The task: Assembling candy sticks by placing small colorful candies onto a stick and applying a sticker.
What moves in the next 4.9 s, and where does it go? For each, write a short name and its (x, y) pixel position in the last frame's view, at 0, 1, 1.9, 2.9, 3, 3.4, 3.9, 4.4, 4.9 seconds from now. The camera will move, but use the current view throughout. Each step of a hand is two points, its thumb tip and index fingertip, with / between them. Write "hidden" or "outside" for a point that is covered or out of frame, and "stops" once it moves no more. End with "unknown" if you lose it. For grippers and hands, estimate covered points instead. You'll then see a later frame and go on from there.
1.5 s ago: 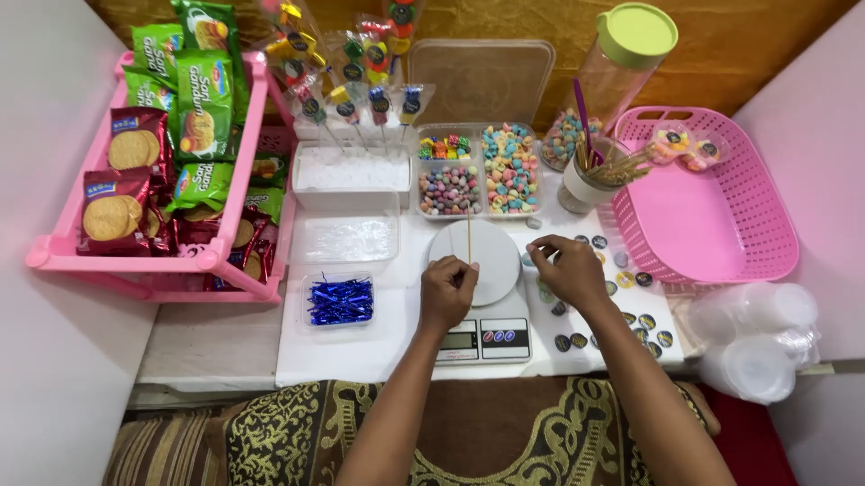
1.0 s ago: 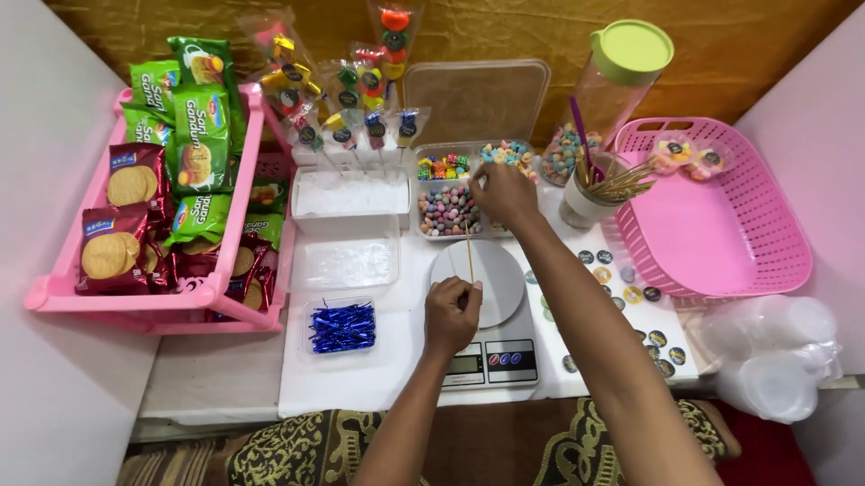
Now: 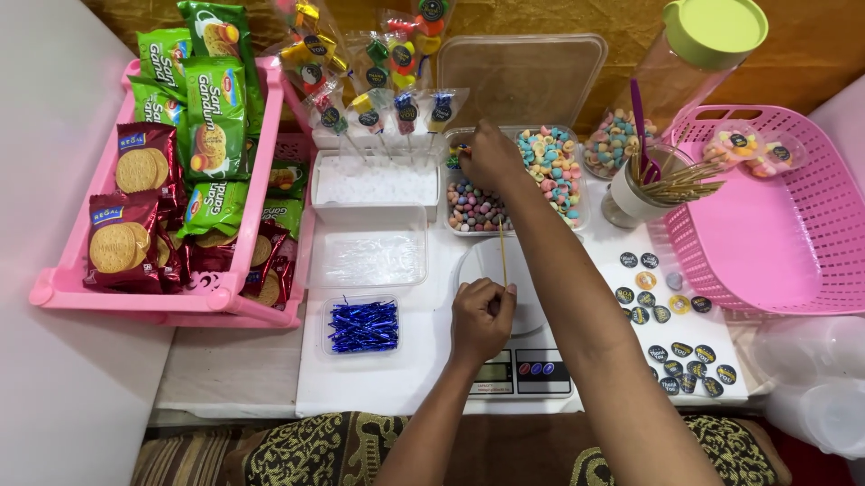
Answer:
wooden skewer: (504, 263) (497, 263) (497, 270) (528, 280) (528, 279) (523, 281) (527, 279) stops
yellow cube candy: hidden hidden (508, 266) (533, 230) (532, 232) (527, 240) (532, 226) (536, 220) (535, 219)
left hand: (510, 286)/(509, 313) (505, 283)/(504, 311) (505, 285)/(499, 308) (527, 306)/(518, 323) stops
right hand: (459, 156)/(462, 148) (463, 151)/(465, 152) (520, 269)/(522, 250) (538, 232)/(538, 225) (536, 233)/(538, 225) (530, 242)/(529, 230) (538, 233)/(539, 216) (543, 225)/(542, 214) (543, 223)/(542, 213)

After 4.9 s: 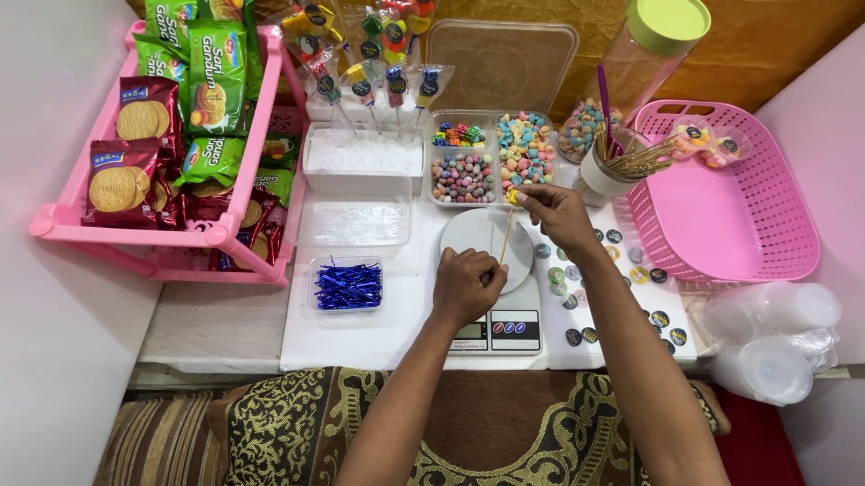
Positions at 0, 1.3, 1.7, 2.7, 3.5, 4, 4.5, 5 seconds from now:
wooden skewer: (506, 243) (498, 245) (498, 246) (494, 250) stops
yellow cube candy: (512, 196) (498, 221) (498, 224) (496, 236) (493, 240) (492, 248) stops
left hand: (503, 266)/(495, 285) (498, 260)/(492, 282) (499, 261)/(492, 280) (497, 261)/(494, 276) (490, 246)/(490, 245) (494, 248)/(493, 250) (490, 253)/(489, 256) (488, 254)/(489, 257)
right hand: (519, 199)/(518, 191) (503, 226)/(501, 209) (503, 229)/(501, 210) (498, 238)/(497, 213) (498, 247)/(494, 220) (505, 245)/(493, 223) (476, 148)/(482, 132) (470, 143)/(471, 135)

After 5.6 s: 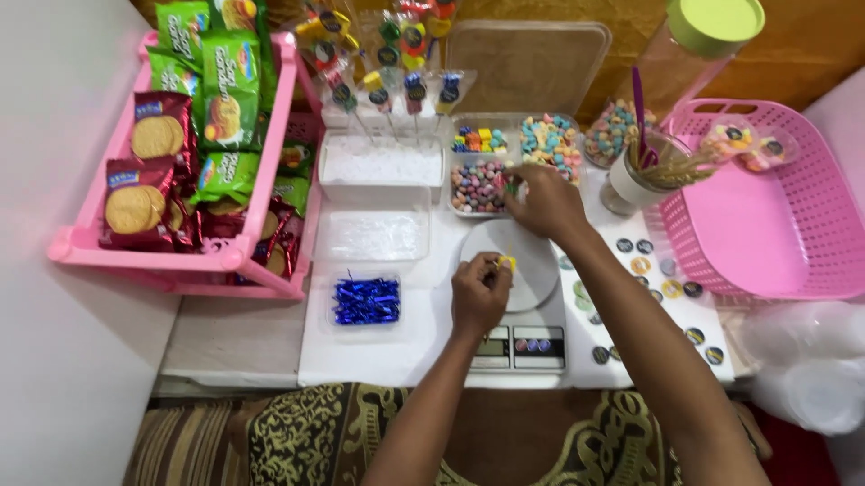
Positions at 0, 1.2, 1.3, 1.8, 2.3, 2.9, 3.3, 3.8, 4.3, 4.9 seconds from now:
red cube candy: (511, 188) (514, 251) (515, 255) (518, 246) (518, 246) (518, 244) (522, 230) (518, 234) (515, 241) (510, 248)
green cube candy: (522, 193) (530, 258) (531, 264) (527, 255) (540, 248) stops
right hand: (504, 195)/(504, 176) (534, 266)/(519, 254) (532, 272)/(518, 252) (528, 263)/(524, 231) (546, 254)/(537, 231) (521, 251)/(519, 234) (523, 238)/(521, 221) (517, 242)/(518, 223) (513, 248)/(513, 229) (513, 247)/(509, 235)

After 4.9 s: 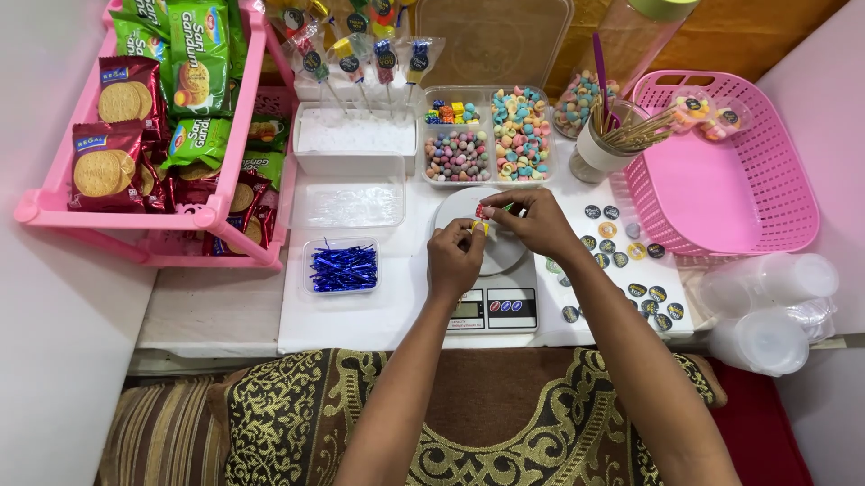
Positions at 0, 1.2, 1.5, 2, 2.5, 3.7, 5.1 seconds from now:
wooden skewer: (478, 235) (482, 247) (485, 253) (482, 257) (488, 263) (480, 258) (485, 255)
green cube candy: (509, 211) (509, 211) (509, 211) (509, 211) (509, 211) (509, 211) (487, 211)
left hand: (478, 227)/(481, 229) (488, 234)/(468, 204) (493, 238)/(479, 208) (490, 244)/(487, 210) (487, 234)/(482, 205) (488, 243)/(468, 213) (495, 243)/(480, 219)
right hand: (486, 212)/(482, 200) (489, 216)/(481, 206) (525, 205)/(513, 187) (483, 303)/(492, 306) (504, 296)/(503, 295) (508, 221)/(505, 201) (492, 212)/(489, 202)

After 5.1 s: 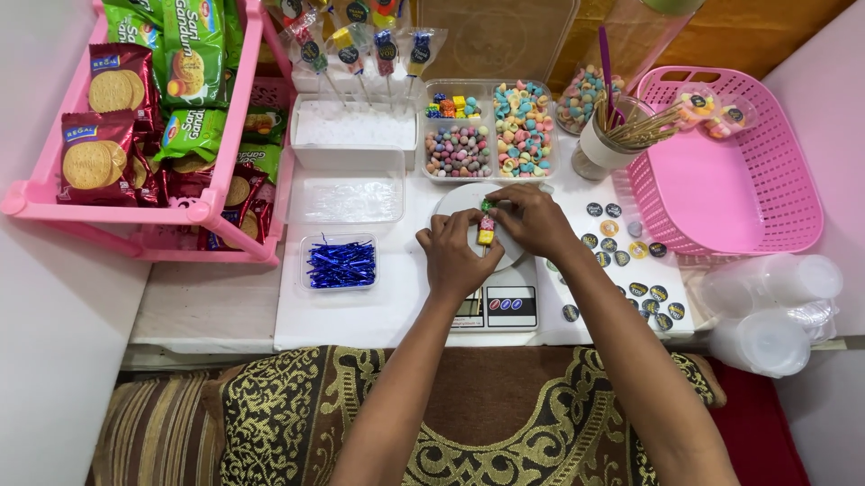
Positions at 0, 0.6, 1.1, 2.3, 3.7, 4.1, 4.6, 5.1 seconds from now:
wooden skewer: (485, 252) (485, 253) (490, 242) (499, 240) (515, 216) stops
yellow cube candy: (485, 236) (484, 237) (498, 222) stops
red cube candy: (487, 223) (486, 225) (501, 211) (497, 207) (485, 216) stops
green cube candy: (488, 208) (487, 213) (505, 200) (495, 195) (473, 216) stops
left hand: (495, 240)/(480, 216) (493, 243)/(478, 217) (495, 240)/(484, 237) (497, 245)/(477, 223) (484, 230)/(464, 206) stops
right hand: (493, 209)/(490, 198) (486, 229)/(484, 212) (503, 212)/(504, 190) (497, 209)/(493, 178) (498, 238)/(516, 200) (508, 243)/(522, 201) (504, 247)/(520, 203) (513, 244)/(533, 204)

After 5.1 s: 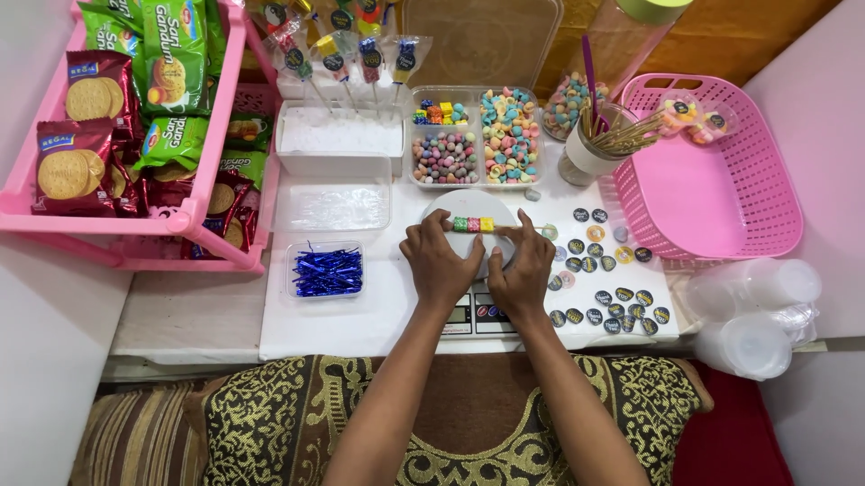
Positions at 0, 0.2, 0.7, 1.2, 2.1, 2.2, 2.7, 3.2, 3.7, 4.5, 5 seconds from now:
small clear plastic bag: hidden hidden hidden hidden hidden hidden (340, 200) (375, 156) (468, 221) (466, 223) (454, 211)
left hand: (477, 240)/(448, 216) (475, 241)/(449, 217) (477, 241)/(447, 216) (475, 242)/(447, 218) (341, 211)/(329, 182) (339, 217)/(317, 179) (320, 194)/(319, 189) (377, 148)/(367, 147) (474, 229)/(468, 220) (469, 229)/(484, 230) (476, 239)/(463, 204)
right hand: (499, 250)/(518, 211) (499, 253)/(516, 212) (498, 252)/(515, 214) (495, 252)/(502, 235) (478, 255)/(482, 252) (479, 254)/(483, 252) (481, 253)/(484, 251) (479, 252)/(486, 247) (485, 247)/(485, 250) (485, 254)/(490, 252) (478, 253)/(486, 267)

